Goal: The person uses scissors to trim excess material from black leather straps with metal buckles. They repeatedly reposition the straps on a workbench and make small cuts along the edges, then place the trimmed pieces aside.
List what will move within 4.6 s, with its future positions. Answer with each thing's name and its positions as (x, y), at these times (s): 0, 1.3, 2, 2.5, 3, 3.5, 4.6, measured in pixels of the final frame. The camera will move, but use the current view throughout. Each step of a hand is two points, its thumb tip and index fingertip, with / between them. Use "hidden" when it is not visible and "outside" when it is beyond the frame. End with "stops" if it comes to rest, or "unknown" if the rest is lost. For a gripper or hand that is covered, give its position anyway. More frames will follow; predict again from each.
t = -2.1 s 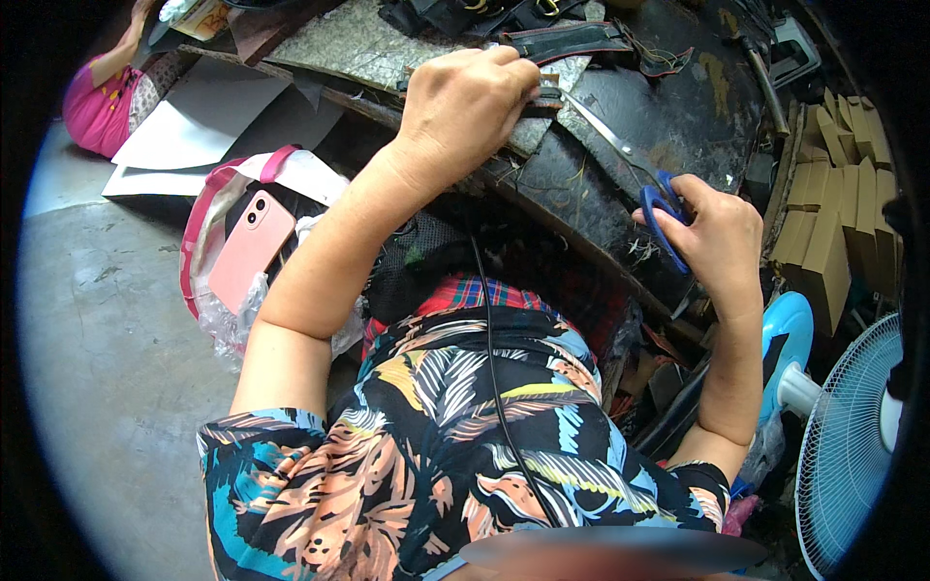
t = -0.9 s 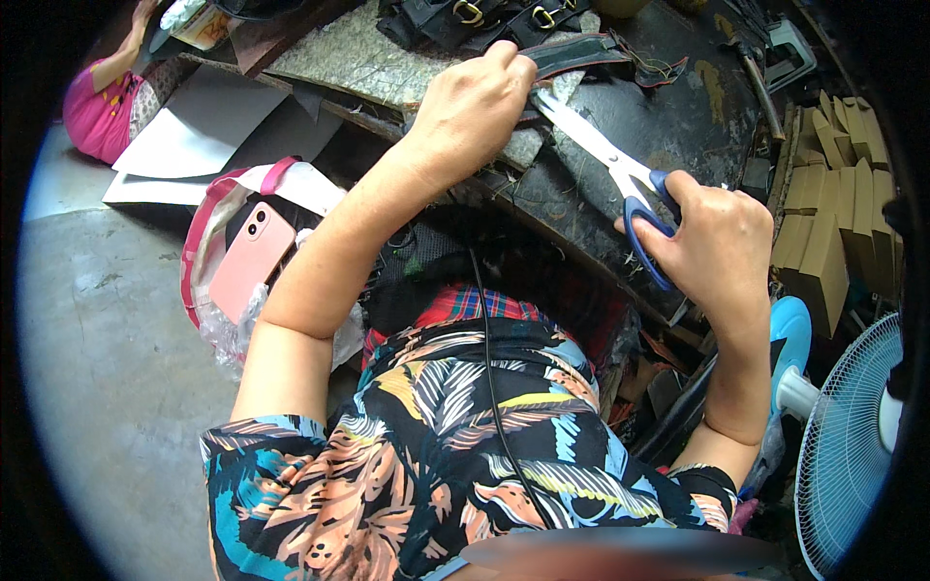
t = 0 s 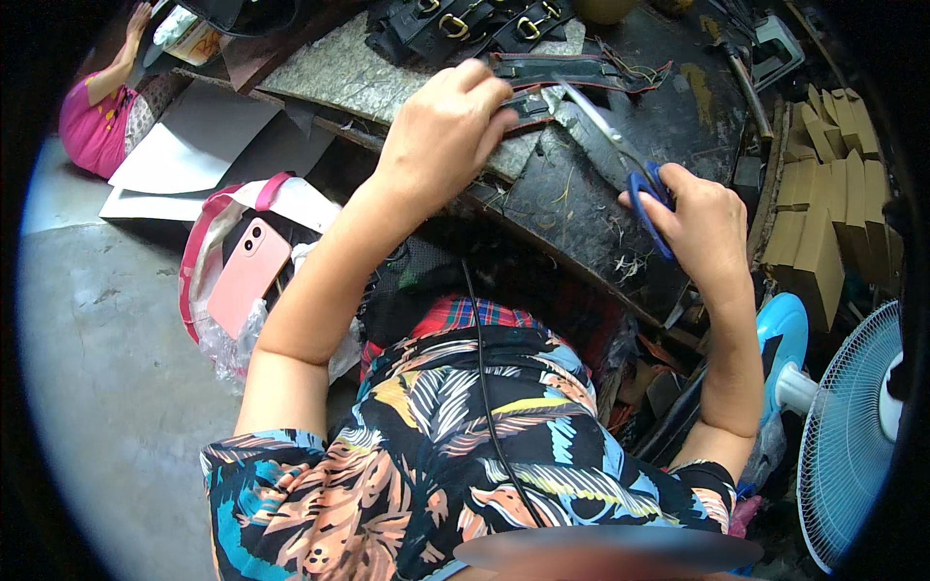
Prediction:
blue-handled scissors: (619, 144) (697, 150) (696, 151) (672, 230) (662, 232) (627, 243) (577, 195)
black leather strap with buckles: (497, 113) (536, 20) (523, 36) (513, 51) stops
black leather strap with buckles: (555, 70) (555, 70) (555, 70) (615, 137) (607, 194) (510, 129) (497, 133)
left hand: (508, 122)/(505, 97) (559, 82)/(561, 64) (575, 45)/(605, 14) (586, 111)/(598, 105) (570, 178)/(588, 168) (471, 127)/(467, 104) (467, 130)/(464, 120)
right hand: (638, 196)/(663, 193) (670, 190)/(663, 181) (671, 187)/(663, 181) (694, 289)/(650, 283) (683, 267)/(650, 297) (624, 303)/(648, 291) (592, 266)/(629, 229)

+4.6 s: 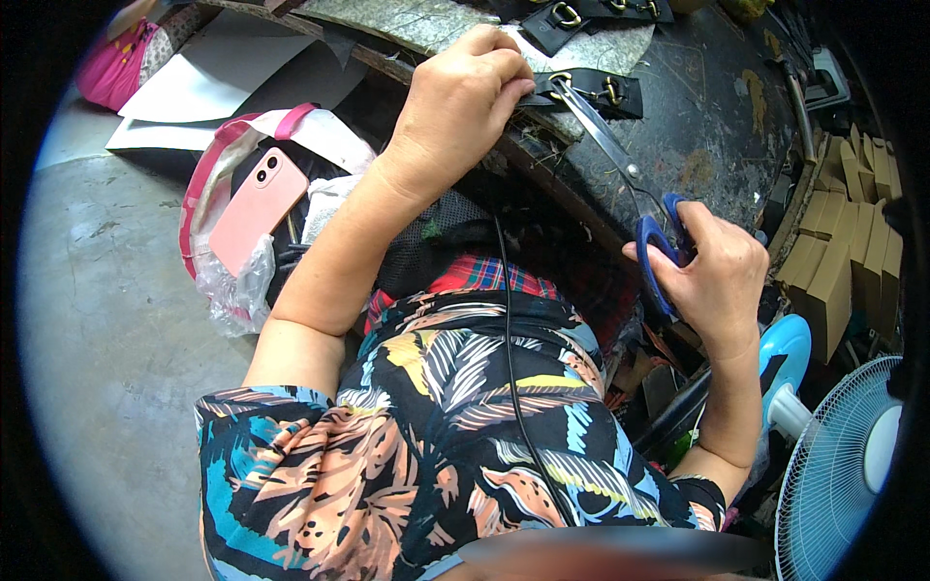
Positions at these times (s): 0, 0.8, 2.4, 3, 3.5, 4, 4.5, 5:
blue-handled scissors: (629, 171) (626, 165) (671, 165) (652, 155) (652, 138) (648, 137) (653, 146) (714, 153)
black leather strap with buckles: (564, 90) (566, 90) (538, 82) (533, 80) (538, 85) (526, 90) (541, 83) (587, 157)
left hand: (527, 82)/(525, 71) (537, 63)/(530, 55) (528, 98)/(545, 77) (562, 89)/(572, 59) (542, 53)/(563, 41) (529, 13)/outside (551, 106)/(563, 70) (552, 152)/(606, 141)
right hand: (633, 248)/(676, 217) (652, 233)/(686, 211) (686, 235)/(719, 220) (667, 217)/(697, 200) (668, 204)/(703, 184) (654, 194)/(704, 199) (663, 201)/(705, 209) (714, 212)/(732, 213)

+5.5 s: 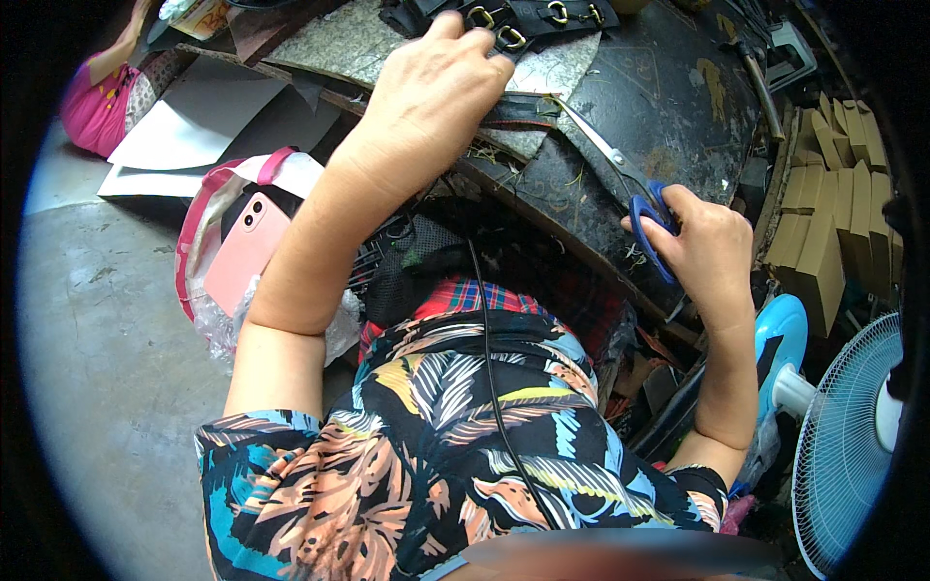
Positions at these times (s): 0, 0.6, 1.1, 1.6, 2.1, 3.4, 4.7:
blue-handled scissors: (616, 160) (645, 177) (622, 178) (618, 192) (614, 182) (619, 163) (592, 167)
black leather strap with buckles: (494, 109) (479, 102) (479, 108) (488, 103) (482, 106) (489, 114) (535, 97)
left hand: (476, 86)/(496, 65) (536, 91)/(536, 80) (546, 92)/(531, 81) (535, 112)/(563, 91) (531, 95)/(523, 87) (466, 63)/(470, 53) (481, 125)/(492, 74)
right hand: (631, 219)/(671, 214) (656, 229)/(685, 212) (649, 242)/(679, 217) (642, 259)/(673, 226) (640, 246)/(668, 222) (641, 223)/(669, 207) (629, 229)/(648, 195)

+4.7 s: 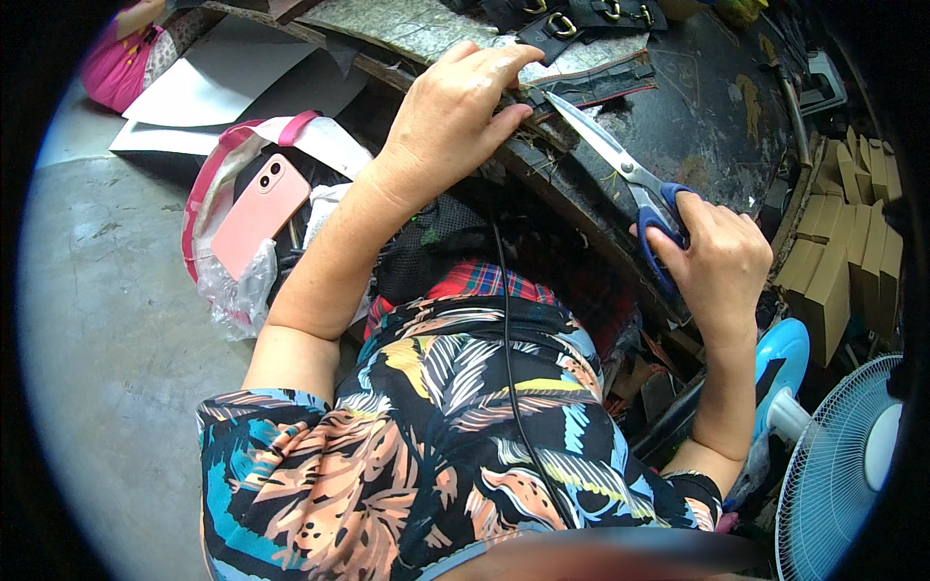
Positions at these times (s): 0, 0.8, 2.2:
blue-handled scissors: (626, 166) (618, 144) (729, 136)
left hand: (521, 108)/(539, 58) (521, 71)/(520, 62) (552, 91)/(572, 52)
right hand: (655, 232)/(679, 201) (660, 212)/(687, 191) (705, 175)/(701, 166)

